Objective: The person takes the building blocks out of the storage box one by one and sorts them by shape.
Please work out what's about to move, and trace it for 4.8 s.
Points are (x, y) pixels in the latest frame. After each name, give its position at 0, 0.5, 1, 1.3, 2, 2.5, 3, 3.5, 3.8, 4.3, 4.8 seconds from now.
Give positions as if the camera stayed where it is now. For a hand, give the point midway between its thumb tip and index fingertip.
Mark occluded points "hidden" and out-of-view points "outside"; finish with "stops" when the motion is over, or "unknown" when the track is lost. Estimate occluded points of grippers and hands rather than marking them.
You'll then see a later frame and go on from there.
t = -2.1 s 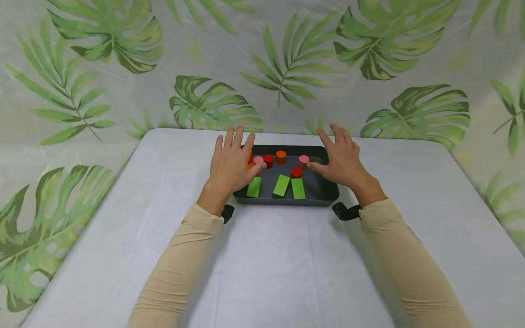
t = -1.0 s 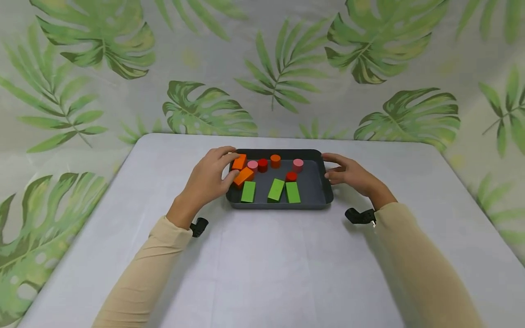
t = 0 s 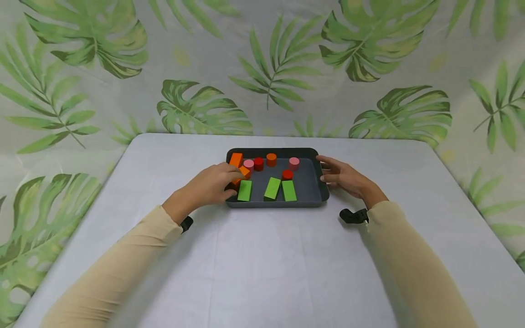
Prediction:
green rectangular block: (244, 190) (244, 190) (245, 191) (245, 189) (243, 177) (233, 171) (201, 153) (184, 162) (184, 163) (197, 162) (198, 164)
left hand: (244, 187) (246, 190) (249, 189) (250, 189) (248, 174) (237, 169) (205, 153) (189, 160) (190, 161) (202, 159) (203, 162)

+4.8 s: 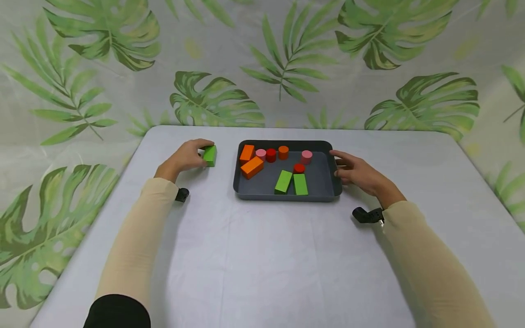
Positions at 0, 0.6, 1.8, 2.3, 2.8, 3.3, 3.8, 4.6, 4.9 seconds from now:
left hand: (215, 154) (219, 156) (227, 146) (269, 167) (285, 179) (289, 181) (289, 181) (287, 179) (284, 172)

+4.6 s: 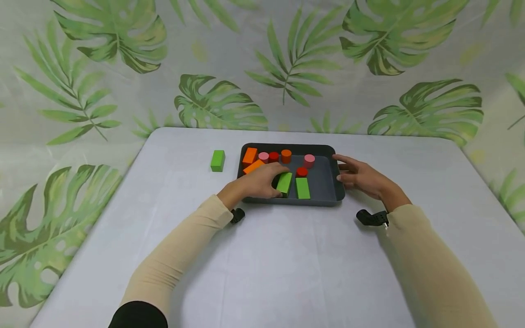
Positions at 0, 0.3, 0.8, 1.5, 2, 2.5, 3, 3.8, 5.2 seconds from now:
green rectangular block: (284, 183) (280, 177) (258, 168) (199, 151) (192, 155) (200, 156) (207, 159) stops
left hand: (289, 183) (286, 176) (263, 167) (205, 151) (197, 155) (205, 156) (213, 158) (215, 158) (287, 169)

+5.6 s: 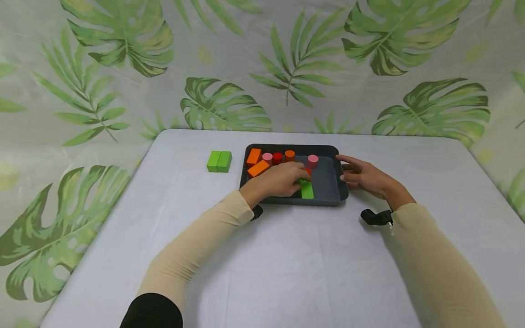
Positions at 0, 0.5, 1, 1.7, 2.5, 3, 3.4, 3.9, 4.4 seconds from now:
green rectangular block: (307, 190) (307, 190) (307, 189) (307, 187) (301, 176) (279, 173) (250, 174) (198, 168) (188, 167)
left hand: (309, 185) (312, 191) (312, 189) (313, 187) (307, 176) (285, 173) (256, 173) (203, 167) (193, 166)

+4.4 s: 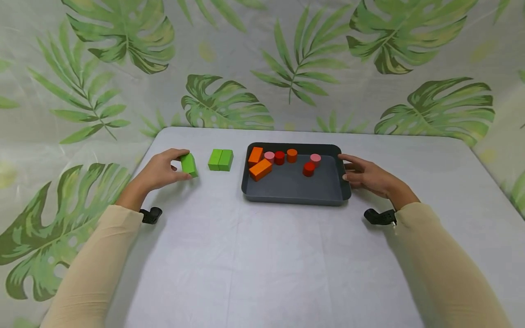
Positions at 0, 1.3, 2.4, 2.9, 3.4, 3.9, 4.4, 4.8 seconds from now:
green rectangular block: (189, 165) (205, 159) stops
left hand: (195, 164) (211, 157) (211, 157) (219, 142) (261, 164) (265, 173) (271, 176) (275, 178)

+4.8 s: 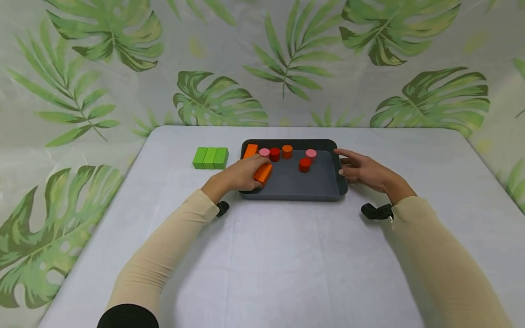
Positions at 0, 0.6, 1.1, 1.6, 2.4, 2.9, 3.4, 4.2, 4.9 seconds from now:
orange rectangular block: (262, 174) (262, 175) (248, 159) (192, 155) (176, 157) (181, 157) (187, 157) (190, 157) (190, 160)
left hand: (270, 175) (270, 174) (254, 160) (199, 154) (184, 156) (188, 156) (194, 155) stops

